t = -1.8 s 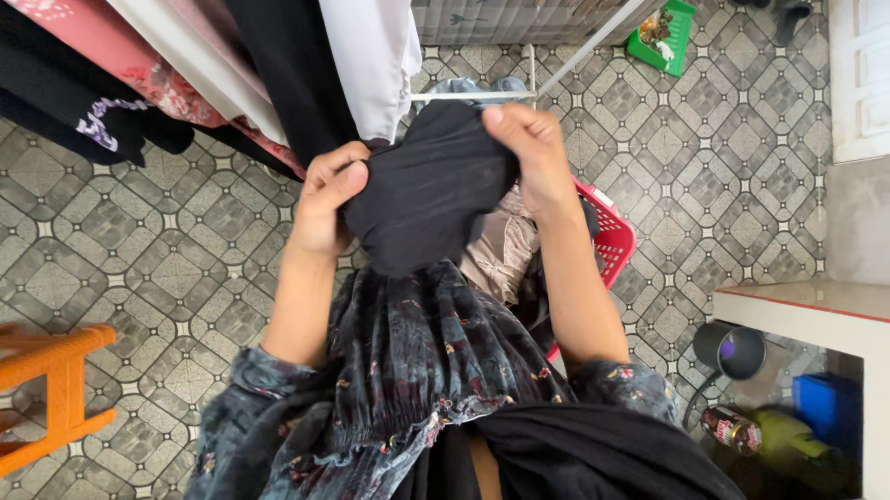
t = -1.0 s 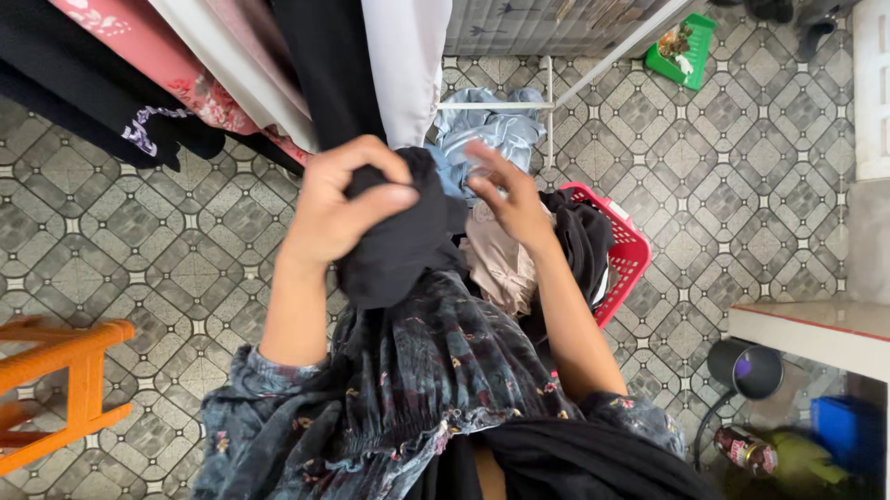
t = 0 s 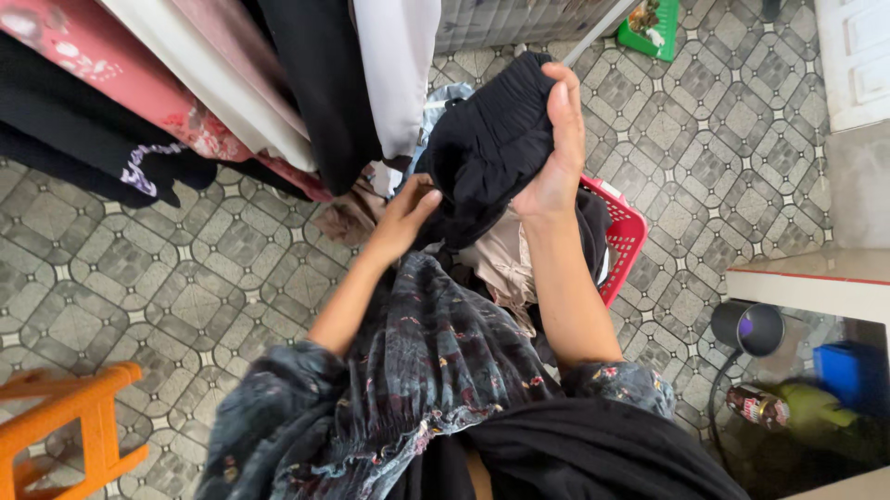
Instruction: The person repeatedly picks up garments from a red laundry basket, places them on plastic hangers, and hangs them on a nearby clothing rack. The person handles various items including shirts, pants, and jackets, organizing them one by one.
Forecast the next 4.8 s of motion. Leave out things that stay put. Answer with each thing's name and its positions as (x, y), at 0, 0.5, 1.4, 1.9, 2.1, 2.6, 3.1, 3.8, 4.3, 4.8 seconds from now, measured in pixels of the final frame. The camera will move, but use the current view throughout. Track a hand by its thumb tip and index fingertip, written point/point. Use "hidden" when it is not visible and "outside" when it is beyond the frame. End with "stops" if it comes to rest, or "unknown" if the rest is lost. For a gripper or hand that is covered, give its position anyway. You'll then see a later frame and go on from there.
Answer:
black pants: (487, 150) (503, 148) (479, 53) outside outside (524, 52) (476, 77) (596, 109) (620, 29) hidden
green plastic hanger: hidden hidden hidden outside outside (770, 64) (502, 59) (695, 57) outside hidden
left hand: (438, 194)/(438, 182) (409, 164)/(422, 141) outside outside outside outside outside (536, 115)/(562, 15) outside unknown
right hand: (563, 94)/(548, 77) (609, 87)/(612, 69) unknown

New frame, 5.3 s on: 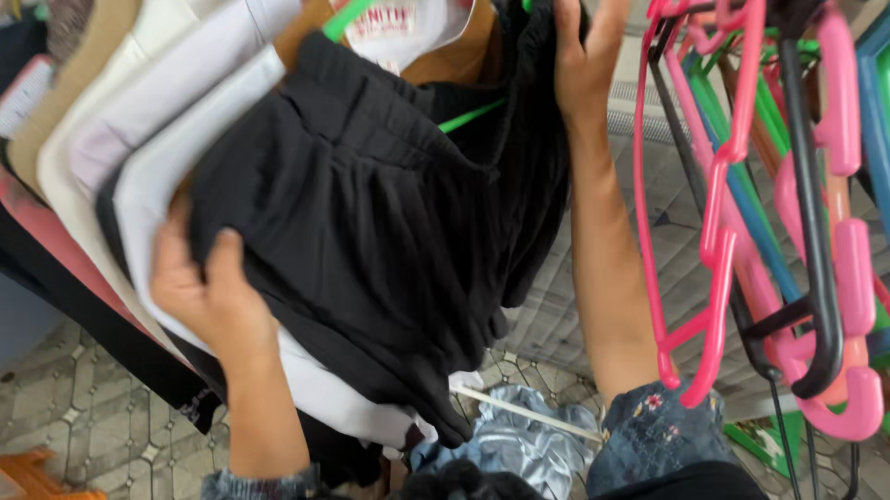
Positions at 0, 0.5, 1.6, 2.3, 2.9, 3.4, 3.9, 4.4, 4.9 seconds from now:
black pants: (382, 222) (379, 247) (439, 350) stops
light blue satin shirt: (521, 437) (521, 437) (521, 437) (521, 437) (497, 448) (470, 476) outside outside (461, 493)
left hand: (231, 237)/(195, 198) (370, 340)/(353, 335) outside outside/(428, 498) outside (459, 481)/(465, 489) outside (395, 484)/(408, 474) outside/(450, 476)
right hand: outside (505, 261)/(508, 227) outside outside (470, 474)/(473, 479) outside outside outside (462, 496)/(473, 473)

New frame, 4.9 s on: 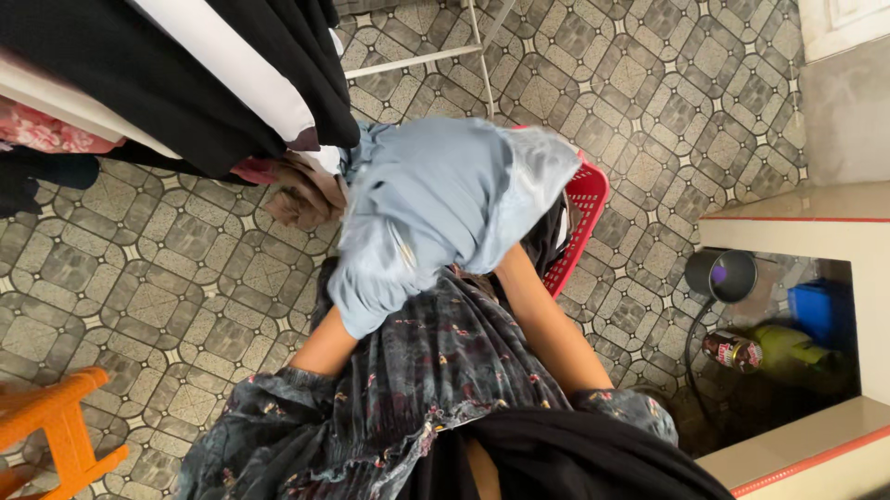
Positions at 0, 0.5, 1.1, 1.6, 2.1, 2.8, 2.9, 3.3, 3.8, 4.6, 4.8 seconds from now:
light blue satin shirt: (438, 201) (459, 88) (370, 126) (447, 211) (415, 180) (405, 230) (387, 240) (393, 198) (452, 65) outside outside
left hand: (426, 226)/(416, 192) (420, 181)/(364, 113) (215, 52)/(221, 11) (421, 234)/(411, 187) (384, 176)/(390, 139) (366, 223)/(395, 210) (354, 190)/(378, 172) (329, 166)/(332, 155) outside outside outside
right hand: (442, 204)/(438, 174) (460, 77)/(468, 51) (486, 152)/(500, 128) (436, 209)/(432, 197) (446, 122)/(444, 118) (404, 216)/(372, 141) (386, 202)/(360, 162) (396, 114)/(394, 91) unknown

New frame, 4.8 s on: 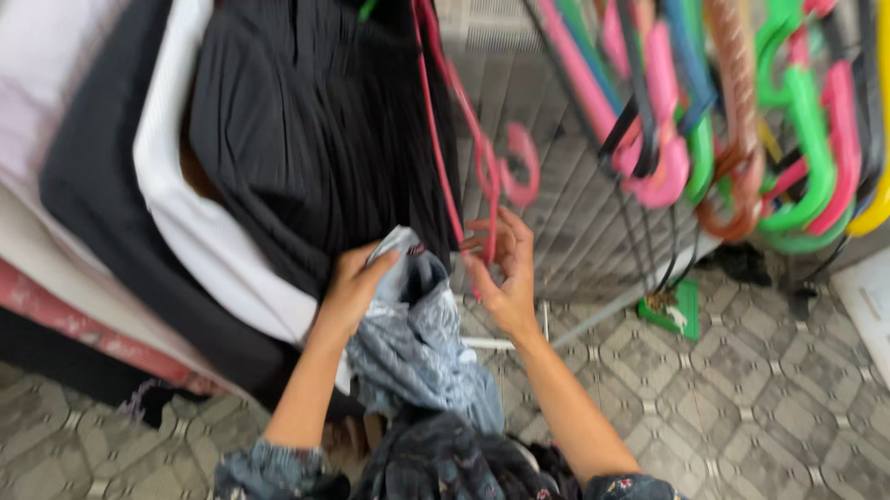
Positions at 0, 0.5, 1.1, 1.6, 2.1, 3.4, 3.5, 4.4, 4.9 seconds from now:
light blue satin shirt: (417, 333) (417, 351) (400, 349) (427, 321) (407, 359) (438, 336) (417, 337) (282, 160) (328, 223)
pink plastic hanger: (470, 146) (464, 394) (445, 372) (450, 322) (447, 382) (418, 268) (396, 266) outside hidden
left hand: (395, 253)/(406, 244) (391, 283)/(394, 280) (372, 356)/(368, 322) (365, 370)/(359, 357) (363, 349)/(369, 345) (349, 363)/(345, 360) (314, 373)/(301, 371) (325, 212)/(68, 51) (401, 299)/(391, 299)
right hand: (473, 247)/(503, 199) (494, 435)/(490, 411) (453, 326)/(450, 319) (467, 270)/(470, 269) (452, 343)/(444, 350) (413, 301)/(443, 249) (453, 308)/(445, 264) outside (429, 144)/(420, 141)

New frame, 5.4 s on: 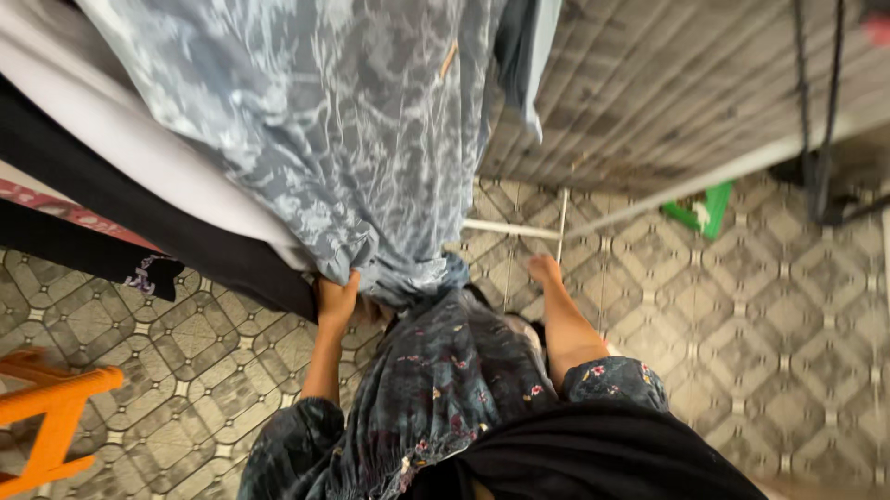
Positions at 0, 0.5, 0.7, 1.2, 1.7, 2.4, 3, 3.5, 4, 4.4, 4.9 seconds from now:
light blue satin shirt: (341, 132) (421, 230) stops
tan collared shirt: hidden (363, 274) (363, 274) (363, 274) (363, 274) (356, 280) (384, 294) (479, 346) (497, 403) (488, 422) (487, 375)
bunch of blue and white garments: hidden (429, 269) (429, 269) (429, 269) (429, 269) (406, 275) (406, 315) (546, 385) (548, 432) stops
left hand: (354, 268)/(342, 259) (356, 302)/(343, 279) (368, 341)/(363, 324) (362, 355)/(357, 344) (384, 325)/(381, 318) (376, 281)/(352, 284) (356, 367)/(362, 361) (430, 382)/(430, 387) outside/(481, 489) (429, 366)/(440, 380) (430, 341)/(433, 342)
right hand: (512, 250)/(518, 240) (493, 387)/(493, 382) (482, 404)/(483, 397) (477, 346)/(477, 338) (433, 350)/(432, 346) (403, 278)/(419, 260) (363, 372)/(368, 356) (539, 444)/(567, 436) (457, 409)/(470, 386) (487, 440)/(483, 420) (495, 446)/(492, 434)

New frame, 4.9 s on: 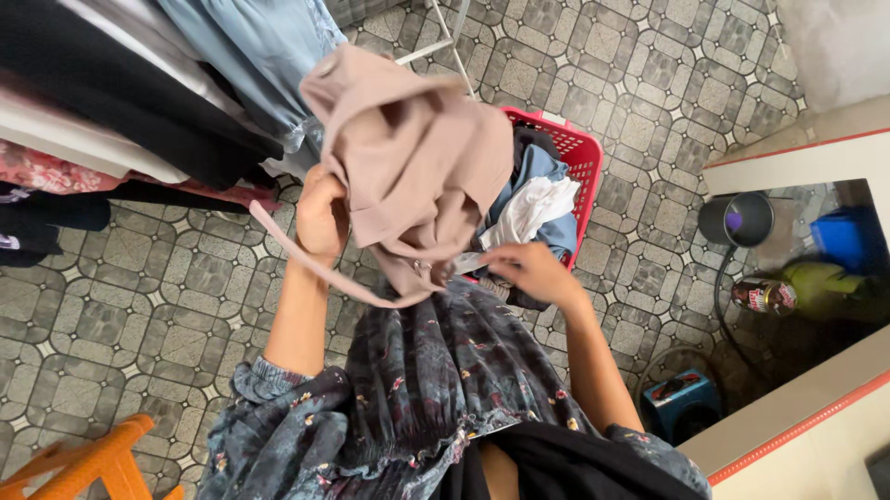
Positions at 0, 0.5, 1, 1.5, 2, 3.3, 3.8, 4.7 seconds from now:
tan collared shirt: (410, 167) (364, 252) outside hidden hidden outside outside outside
black plastic hanger: hidden hidden hidden hidden hidden outside (230, 52) outside
left hand: (345, 190)/(350, 190) (340, 185)/(338, 175) outside unknown
right hand: (491, 269)/(482, 259) (464, 150)/(450, 138) unknown

